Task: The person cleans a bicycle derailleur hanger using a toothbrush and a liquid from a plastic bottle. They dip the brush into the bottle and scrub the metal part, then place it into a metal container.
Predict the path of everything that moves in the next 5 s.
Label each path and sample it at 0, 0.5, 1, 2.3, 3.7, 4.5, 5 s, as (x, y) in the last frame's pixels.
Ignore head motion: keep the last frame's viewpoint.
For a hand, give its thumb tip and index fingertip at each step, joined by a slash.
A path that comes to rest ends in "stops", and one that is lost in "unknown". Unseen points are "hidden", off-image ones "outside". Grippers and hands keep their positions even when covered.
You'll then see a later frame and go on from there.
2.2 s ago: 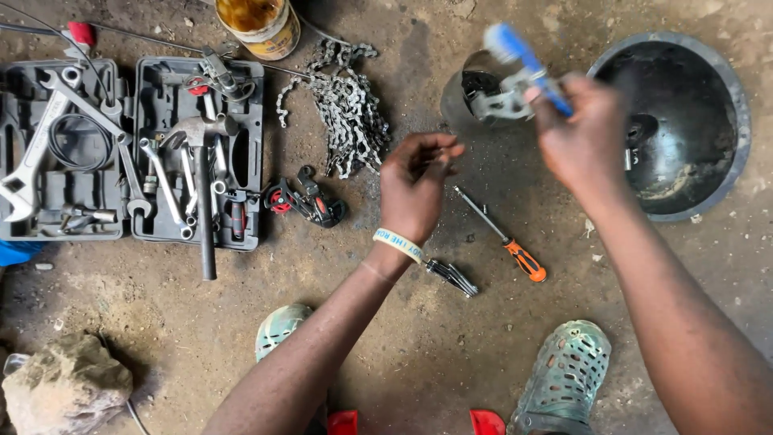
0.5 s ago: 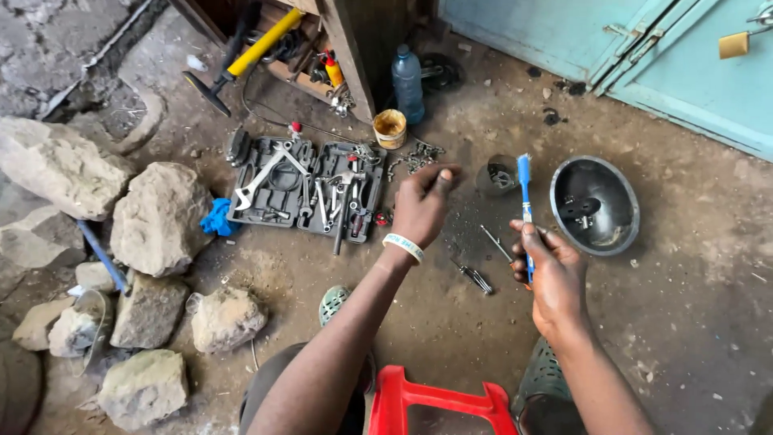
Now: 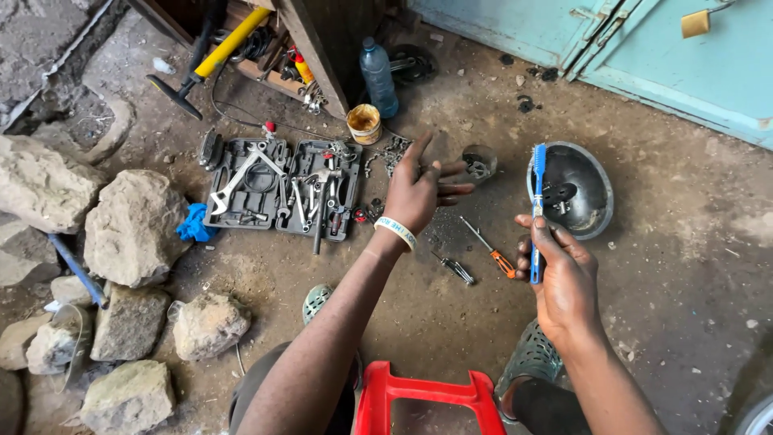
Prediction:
blue toothbrush: (537, 211) (534, 199) (521, 190) (556, 166) (424, 184) (480, 122) (471, 153)
left hand: (436, 164)/(428, 133) (416, 156)/(456, 131) (478, 168)/(466, 126) (511, 189)/(518, 163) (290, 180)/(274, 170) (376, 122)/(386, 96) (400, 189)/(389, 155)
right hand: (534, 220)/(521, 220) (527, 214)/(514, 207) (517, 202)/(506, 202) (532, 188)/(528, 197) (415, 206)/(417, 210) (471, 140)/(462, 137) (462, 168)/(460, 171)

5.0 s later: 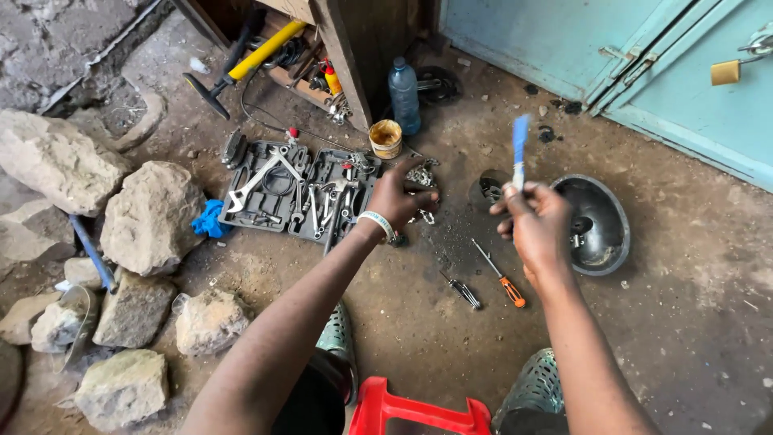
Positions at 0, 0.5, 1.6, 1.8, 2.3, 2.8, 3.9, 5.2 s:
blue toothbrush: (519, 173) (520, 192) (481, 218) (481, 225) (473, 236) (472, 237) (456, 231) (446, 236)
black rear derailleur with red pulley: (386, 227) (386, 227) (386, 227) (386, 227) (386, 227) (386, 227) (395, 233) (417, 228)
left hand: (436, 200)/(429, 162) (437, 199)/(448, 161) (430, 228)/(432, 216) (419, 227)/(417, 204) (397, 196)/(443, 198) (422, 222)/(435, 211) (399, 237)/(405, 232) (411, 224)/(404, 223)
right hand: (508, 188)/(505, 190) (539, 185)/(504, 207) (488, 238)/(484, 238) (481, 244)/(482, 242) (481, 242)/(467, 246) (476, 250)/(475, 246) (456, 244)/(459, 243) (439, 247)/(446, 246)

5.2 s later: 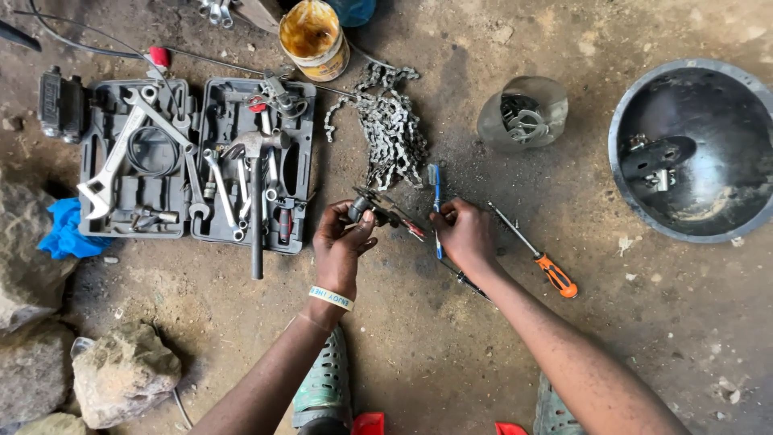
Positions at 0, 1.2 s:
right hand: (427, 220)/(437, 217) (473, 293)/(469, 267)

